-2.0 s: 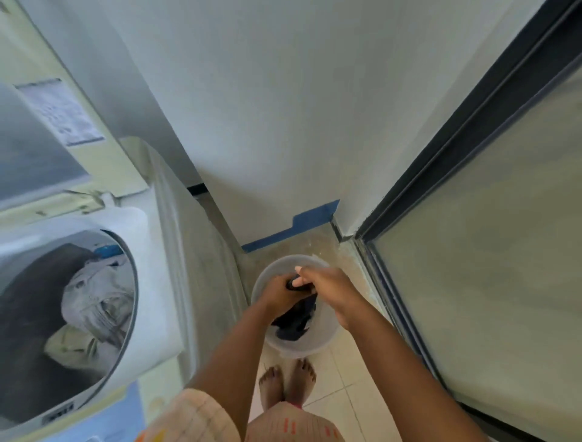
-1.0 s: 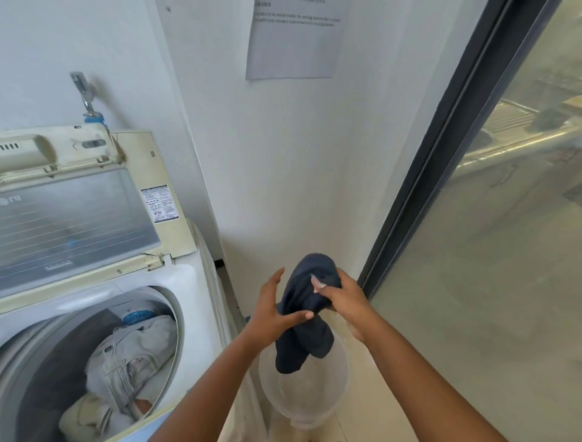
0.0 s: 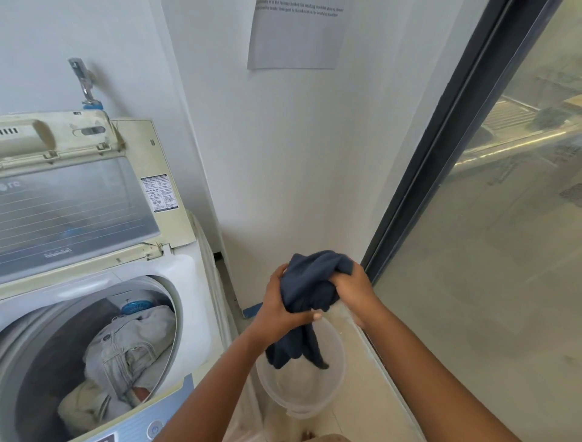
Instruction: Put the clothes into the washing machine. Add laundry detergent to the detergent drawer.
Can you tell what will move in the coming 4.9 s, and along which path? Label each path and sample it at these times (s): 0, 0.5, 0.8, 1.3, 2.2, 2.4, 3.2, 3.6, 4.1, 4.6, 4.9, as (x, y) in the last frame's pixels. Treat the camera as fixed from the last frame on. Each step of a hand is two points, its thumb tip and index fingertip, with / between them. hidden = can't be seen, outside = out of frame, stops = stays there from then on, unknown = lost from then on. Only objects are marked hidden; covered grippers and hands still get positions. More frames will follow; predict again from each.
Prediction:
dark navy garment: (305, 296) (305, 287) (309, 281) (319, 261) (246, 280) (192, 297) (93, 416) stops
left hand: (321, 312)/(290, 262) (303, 277)/(292, 249) (322, 287)/(284, 241) (317, 268)/(294, 242) (224, 306)/(199, 274) (162, 326)/(139, 296) (40, 394)/(34, 360) outside (4, 374)/(10, 358) (53, 297)/(69, 300) (52, 284)/(73, 294)
right hand: (323, 266)/(323, 268) (328, 299)/(332, 246) (318, 270)/(325, 251) (333, 272)/(329, 265) (256, 275)/(245, 280) (195, 286)/(193, 289) (114, 354)/(121, 338) (74, 369)/(78, 361) (62, 336)/(70, 331) (95, 275)/(105, 284) (98, 275)/(97, 282)

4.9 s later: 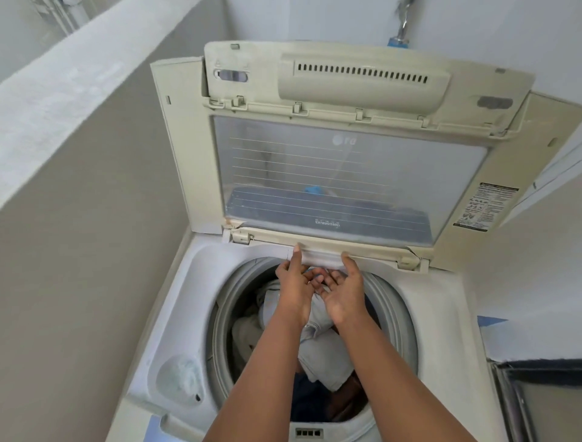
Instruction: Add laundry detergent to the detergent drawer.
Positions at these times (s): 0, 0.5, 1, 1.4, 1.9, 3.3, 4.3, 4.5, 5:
left hand: (301, 247)/(301, 257) (309, 260)/(297, 261) (305, 273)/(276, 267) (297, 316)/(275, 299) (177, 341)/(166, 319) unknown
right hand: (337, 255)/(329, 259) (333, 267)/(333, 269) (330, 281)/(335, 283) (322, 324)/(316, 321) (235, 311)/(232, 309) outside unknown

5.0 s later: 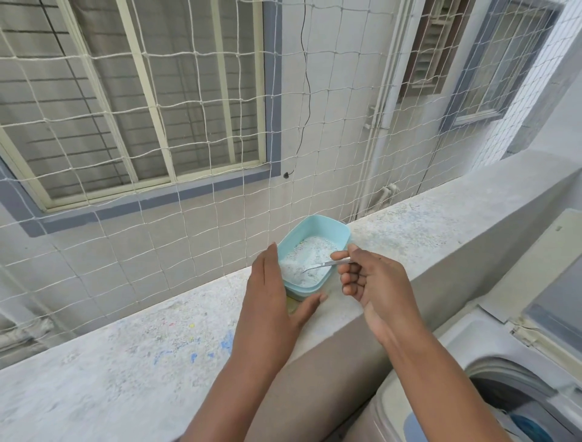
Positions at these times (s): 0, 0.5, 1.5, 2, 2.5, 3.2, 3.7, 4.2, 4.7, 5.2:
metal spoon: (323, 265) (344, 241) outside outside outside outside (564, 287) (402, 220) (340, 229) (317, 253)
left hand: (325, 292)/(280, 238) (271, 207)/(280, 186) (535, 288)/(573, 306) outside (579, 373)/outside (567, 354)/outside (526, 281)/(538, 286) (429, 232)/(413, 206) (339, 283)/(295, 233) (336, 288)/(263, 217)
right hand: (348, 246)/(332, 257) (387, 223)/(370, 232) outside outside outside outside outside (449, 205)/(423, 214) (357, 219)/(348, 221) (339, 236)/(327, 244)

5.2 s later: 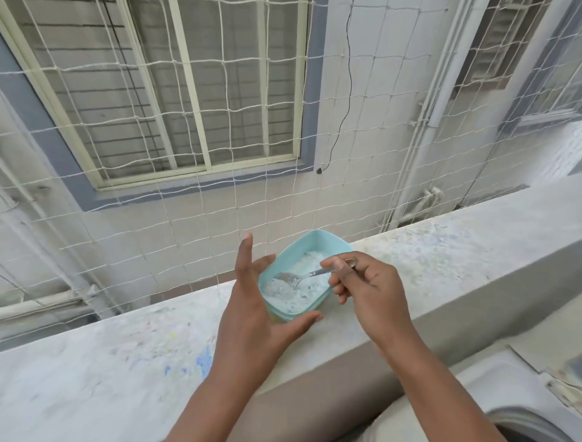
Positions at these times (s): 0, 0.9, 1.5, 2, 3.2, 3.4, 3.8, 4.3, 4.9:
metal spoon: (311, 274) (317, 283) (341, 264) (458, 276) outside outside outside outside (505, 302)
left hand: (323, 319)/(249, 235) (317, 316)/(267, 244) (261, 257)/(275, 227) (364, 244)/(414, 231) outside outside outside outside (522, 357)/(516, 339)
right hand: (336, 259)/(322, 267) (355, 267)/(342, 271) (383, 255)/(368, 255) (516, 272)/(497, 271) outside outside outside outside (562, 320)/(541, 308)

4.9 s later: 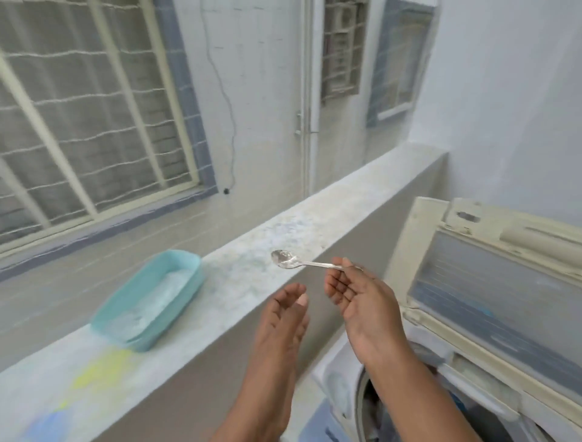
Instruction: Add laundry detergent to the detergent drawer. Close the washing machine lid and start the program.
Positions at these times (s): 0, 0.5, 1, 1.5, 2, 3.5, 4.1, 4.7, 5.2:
white detergent drawer: (482, 386) (482, 386) (482, 386) (482, 386) (482, 386) (489, 380) (479, 374) stops
metal spoon: (309, 263) (156, 304) (159, 298) hidden hidden hidden hidden hidden hidden
washing machine lid with window: (505, 296) (505, 296) (505, 296) (505, 296) (505, 296) (505, 296) (525, 308) (535, 319) (523, 367)
left hand: (309, 301)/(308, 288) (196, 333)/(200, 310) (275, 328)/(285, 310) (447, 372)/(442, 356) (483, 393)/(484, 345) (454, 370)/(472, 345) outside outside/(562, 263) outside/(535, 366)
right hand: (343, 264)/(331, 260) (179, 277)/(170, 286) (245, 291)/(251, 271) (447, 342)/(453, 319) (521, 411)/(540, 381) (531, 405)/(530, 380) outside outside outside

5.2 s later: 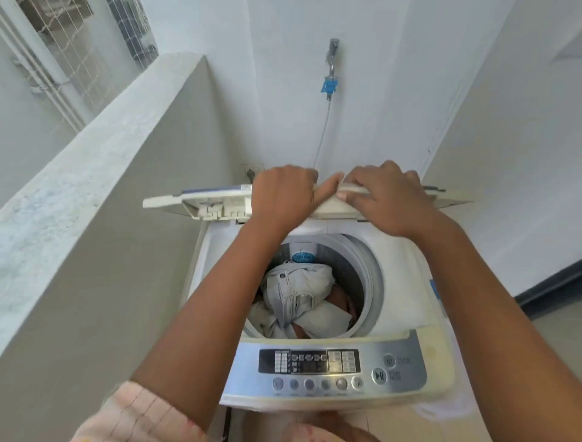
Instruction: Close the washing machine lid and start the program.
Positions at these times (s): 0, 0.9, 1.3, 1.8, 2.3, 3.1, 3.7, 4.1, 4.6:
washing machine lid with window: (305, 202) (304, 266) stops
left hand: (339, 175)/(301, 196) (327, 333)/(305, 317) (329, 334)/(305, 323) (329, 336)/(305, 327) (328, 335)/(306, 327) (277, 313)/(315, 337) (279, 324)/(315, 350) stops
right hand: (339, 188)/(345, 184) (339, 336)/(337, 325) (344, 367)/(351, 337) (380, 389)/(393, 363) (386, 384)/(389, 361) (347, 309)/(309, 326) (335, 317)/(309, 335) stops

